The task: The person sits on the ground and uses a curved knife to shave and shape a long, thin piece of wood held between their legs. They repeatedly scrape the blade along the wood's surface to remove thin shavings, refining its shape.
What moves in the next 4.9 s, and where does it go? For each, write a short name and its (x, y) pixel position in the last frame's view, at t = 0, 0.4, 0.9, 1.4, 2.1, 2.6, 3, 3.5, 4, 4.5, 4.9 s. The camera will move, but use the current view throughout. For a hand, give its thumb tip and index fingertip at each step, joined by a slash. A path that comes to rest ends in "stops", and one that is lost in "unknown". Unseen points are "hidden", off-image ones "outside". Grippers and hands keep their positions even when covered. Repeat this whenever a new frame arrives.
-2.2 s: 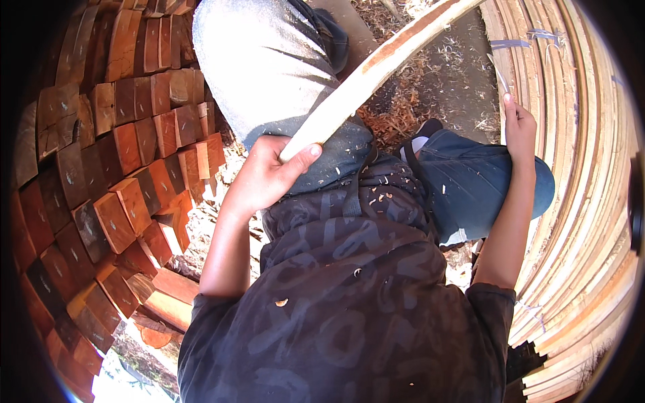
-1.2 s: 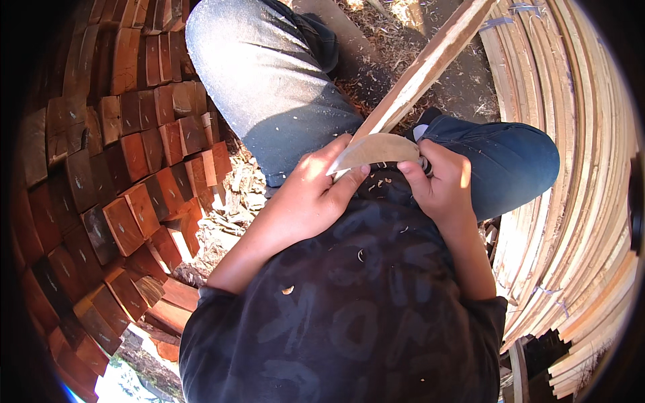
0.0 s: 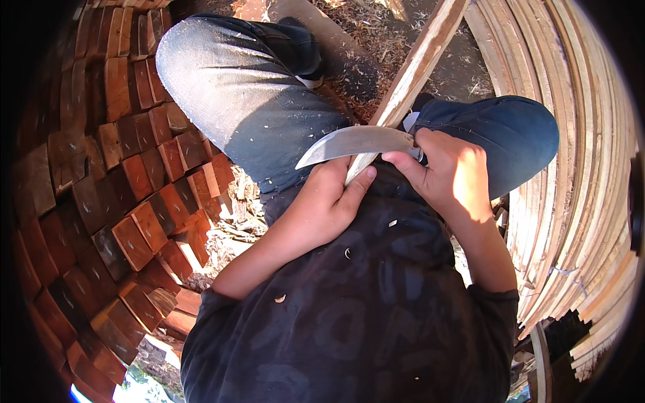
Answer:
long thin wooden stick: (405, 89) (400, 91) (404, 84) (411, 81) (412, 89) (410, 75) (412, 75) (418, 80) (416, 81) (415, 90) (418, 72)
curved knife: (375, 141) (552, 80) (395, 134) (414, 117) (571, 83) (404, 118) (424, 97) (425, 110) (443, 101) (529, 55) (413, 96)
left hand: (371, 170)/(369, 147) (362, 178)/(356, 164) (380, 167)/(379, 150) (386, 157)/(380, 124) (378, 171)/(374, 156) (373, 153)/(364, 138) (377, 160)/(374, 155) (387, 163)/(387, 153) (386, 166)/(386, 153) (378, 173)/(375, 165) (381, 161)/(380, 153)
right hand: (383, 155)/(427, 156) (539, 82)/(539, 104) (401, 148)/(442, 150) (416, 129)/(455, 123) (561, 88)/(553, 117) (411, 133)/(448, 144) (422, 123)/(458, 133) (424, 125)/(468, 129) (437, 129)/(467, 140) (529, 72)/(537, 96) (426, 110)/(465, 120)

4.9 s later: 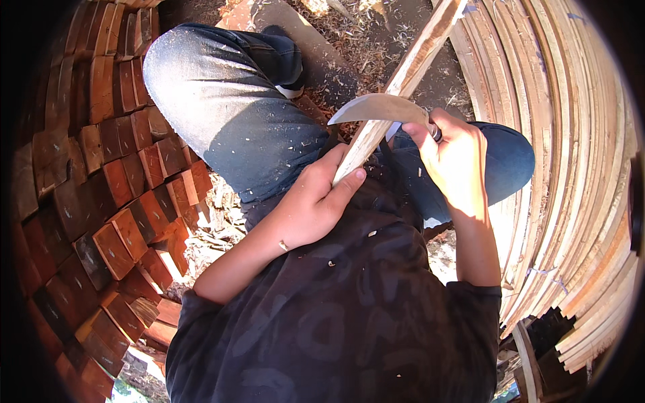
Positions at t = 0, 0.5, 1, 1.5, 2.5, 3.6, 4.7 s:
long thin wooden stick: (399, 87) (396, 106) (397, 83) (407, 85) (395, 91) (400, 90) (383, 92)
curved knife: (393, 109) (566, 85) (400, 102) (486, 73) (399, 112) (489, 71) (393, 68)
left hand: (361, 172)/(360, 164) (349, 197)/(352, 176) (357, 170)/(356, 163) (363, 186)/(364, 181) (351, 178)/(338, 171) (355, 184)/(346, 176) (342, 175)/(341, 166)
right hand: (405, 122)/(442, 131) (554, 91)/(546, 118) (407, 113)/(445, 118) (487, 88)/(492, 109) (411, 114)/(446, 119) (500, 80)/(502, 106) (416, 70)/(452, 80)

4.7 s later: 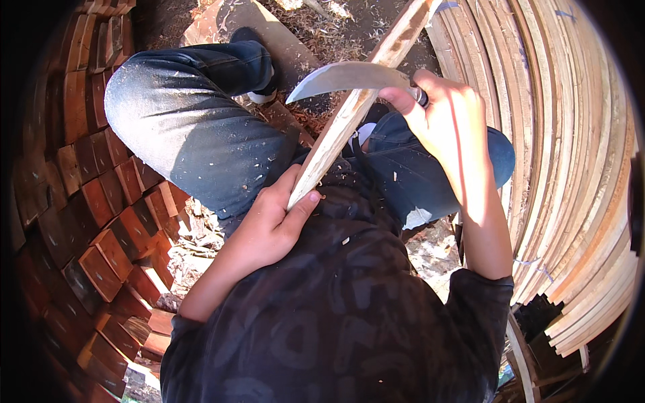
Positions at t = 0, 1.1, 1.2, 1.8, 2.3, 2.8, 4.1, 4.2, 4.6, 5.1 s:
long thin wooden stick: (357, 103) (287, 80) (289, 84) (309, 70) (307, 75) (312, 70) (316, 75) (324, 75) (316, 76) (322, 71)
curved knife: (367, 77) (412, 79) (417, 80) (377, 95) (349, 103) (325, 90) (433, 64) (388, 74) (412, 70) (351, 89)
left hand: (315, 193)/(314, 181) (236, 123)/(262, 160) (248, 125)/(268, 156) (278, 135)/(280, 142) (287, 149)/(285, 132) (288, 146)/(287, 121) (289, 143)/(280, 148) (291, 145)/(282, 147) (290, 140)/(278, 147) (293, 136)/(284, 144)
right hand: (392, 79)/(431, 86) (398, 97)/(395, 126) (400, 99)/(397, 128) (369, 116)/(368, 142) (353, 123)/(353, 144) (330, 105)/(366, 107) (425, 84)/(419, 106) (388, 93)/(385, 114) (395, 90)/(393, 111) (353, 115)/(356, 131)

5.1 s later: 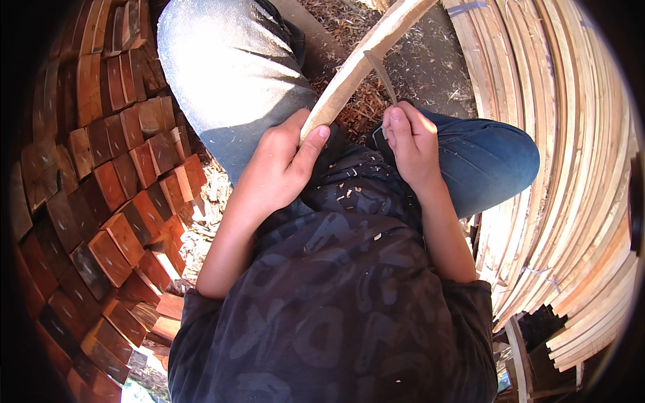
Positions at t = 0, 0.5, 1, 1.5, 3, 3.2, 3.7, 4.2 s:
long thin wooden stick: (359, 62) (362, 62) (374, 53) (367, 60) (355, 64) (370, 54) (342, 56) (332, 79)
curved knife: (386, 83) (360, 87) (405, 72) (498, 83) (515, 69) (426, 71) (392, 40) (395, 56)
left hand: (326, 127)/(315, 135) (327, 128)/(314, 129) (331, 129)/(318, 132) (328, 131)/(312, 133) (320, 131)/(306, 134) (320, 141)/(302, 137) (273, 218)/(260, 173) outside
right hand: (387, 110)/(389, 126) (377, 106)/(410, 112) (408, 87)/(443, 96) (492, 101)/(490, 118) (514, 92)/(504, 123) (427, 94)/(424, 124) (344, 64)/(370, 80) (350, 73)/(376, 87)

